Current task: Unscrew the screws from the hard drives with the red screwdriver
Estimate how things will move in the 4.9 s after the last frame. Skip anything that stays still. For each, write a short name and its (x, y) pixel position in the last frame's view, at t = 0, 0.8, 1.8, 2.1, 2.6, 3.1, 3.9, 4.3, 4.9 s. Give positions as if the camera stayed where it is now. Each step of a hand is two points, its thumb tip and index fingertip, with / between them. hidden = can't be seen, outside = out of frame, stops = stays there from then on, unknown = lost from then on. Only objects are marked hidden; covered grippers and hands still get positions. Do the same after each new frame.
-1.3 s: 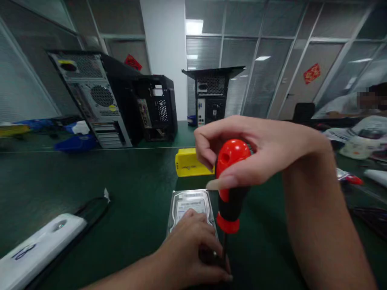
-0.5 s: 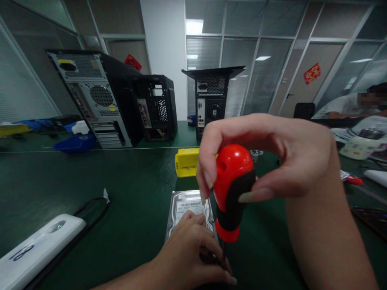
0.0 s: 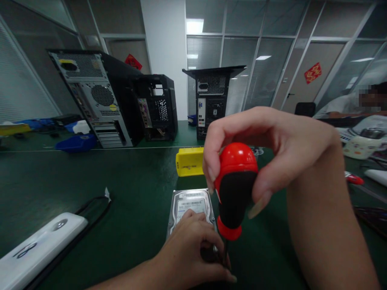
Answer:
red and black screwdriver: (232, 213) (231, 212) (225, 208) (223, 210) (228, 209) (225, 206) (226, 207) (223, 207) (229, 212)
left hand: outside/(228, 270) (240, 289)/(228, 270) (239, 289)/(228, 272) outside/(227, 273) outside/(227, 272) outside/(231, 271) (231, 287)/(228, 267) (233, 287)/(228, 268) (234, 285)/(228, 268)
right hand: (248, 202)/(219, 181) (249, 205)/(227, 194) (227, 195)/(207, 182) (229, 186)/(198, 178) (229, 195)/(216, 172) (223, 192)/(209, 179) (236, 197)/(210, 179) (235, 198)/(210, 178) (226, 208)/(224, 186)

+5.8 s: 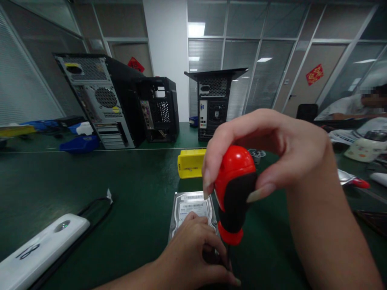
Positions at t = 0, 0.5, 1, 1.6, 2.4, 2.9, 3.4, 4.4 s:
red and black screwdriver: (232, 218) (231, 214) (231, 216) (231, 209) (237, 213) (238, 214) (229, 204) (229, 207)
right hand: (251, 194)/(212, 183) (252, 188)/(215, 180) (251, 187)/(220, 184) (241, 180)/(214, 173) (248, 202)/(224, 185) (233, 201)/(234, 177) (204, 174)/(218, 185) (225, 187)/(218, 173)

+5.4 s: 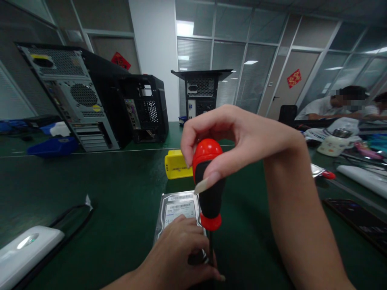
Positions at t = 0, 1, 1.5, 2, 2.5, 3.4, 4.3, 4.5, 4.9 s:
red and black screwdriver: (210, 205) (216, 204) (213, 203) (214, 204) (212, 205) (210, 203) (229, 169) (250, 190) (267, 209)
left hand: (222, 284)/(212, 273) (207, 286)/(213, 270) (208, 282)/(214, 274) (208, 281)/(206, 263) (211, 282)/(207, 268) (212, 281)/(207, 265) outside/(209, 271) outside/(208, 272) outside/(208, 271)
right hand: (196, 183)/(199, 170) (198, 184)/(201, 172) (197, 182)/(196, 173) (200, 186)/(196, 175) (189, 188)/(202, 174) (183, 199)/(194, 171) (226, 145)/(223, 146) (235, 167)/(235, 166) (250, 180)/(250, 174)

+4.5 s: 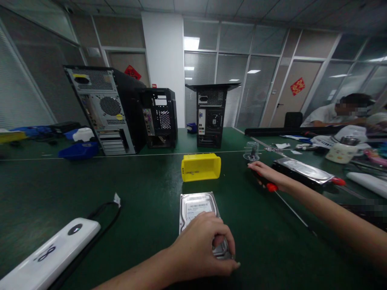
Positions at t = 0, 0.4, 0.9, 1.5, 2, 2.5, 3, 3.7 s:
red and black screwdriver: (268, 184) (283, 202) (278, 194) stops
silver hard drive with white label: (201, 222) (201, 222) (201, 222) (201, 222) (201, 222) (202, 224) (204, 228) (212, 243)
left hand: (240, 275)/(232, 259) (240, 276)/(232, 258) (227, 281)/(231, 247) (159, 257)/(187, 181) (176, 263)/(196, 184) (178, 255)/(199, 185) (179, 255)/(198, 187) (185, 269)/(214, 196)
right hand: (246, 171)/(245, 170) (260, 183)/(260, 178) (247, 179)/(245, 171) (224, 179)/(222, 173) (226, 181)/(224, 174) unknown

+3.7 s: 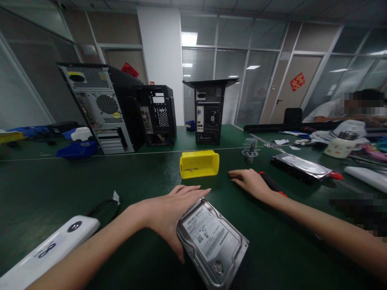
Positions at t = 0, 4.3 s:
silver hard drive with white label: (210, 238) (203, 230)
left hand: (183, 262)/(212, 192) (180, 262)/(178, 186)

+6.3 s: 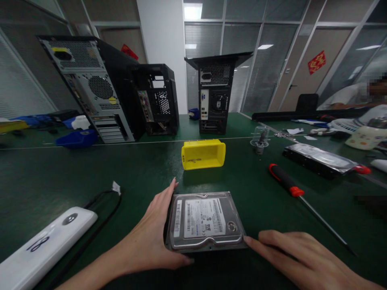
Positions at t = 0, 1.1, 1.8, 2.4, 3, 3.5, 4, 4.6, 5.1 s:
red and black screwdriver: (290, 185) (290, 185) (290, 185) (290, 185) (282, 182) (276, 175) (263, 179) (268, 190) (275, 187)
left hand: (187, 260)/(174, 179) (184, 232)/(178, 181) (242, 250)/(243, 237) (252, 259)/(255, 248) (258, 258)/(257, 252) (257, 263)/(255, 248) (260, 259)/(254, 248) (258, 257)/(253, 245) (258, 259)/(247, 245)
right hand: (289, 265)/(252, 244) (289, 264)/(256, 249) (274, 258)/(252, 249) (273, 245)/(255, 236) (278, 170)/(273, 168) (273, 166)/(258, 146) (260, 172)/(250, 152) (257, 202)/(248, 161) (258, 201)/(293, 114)

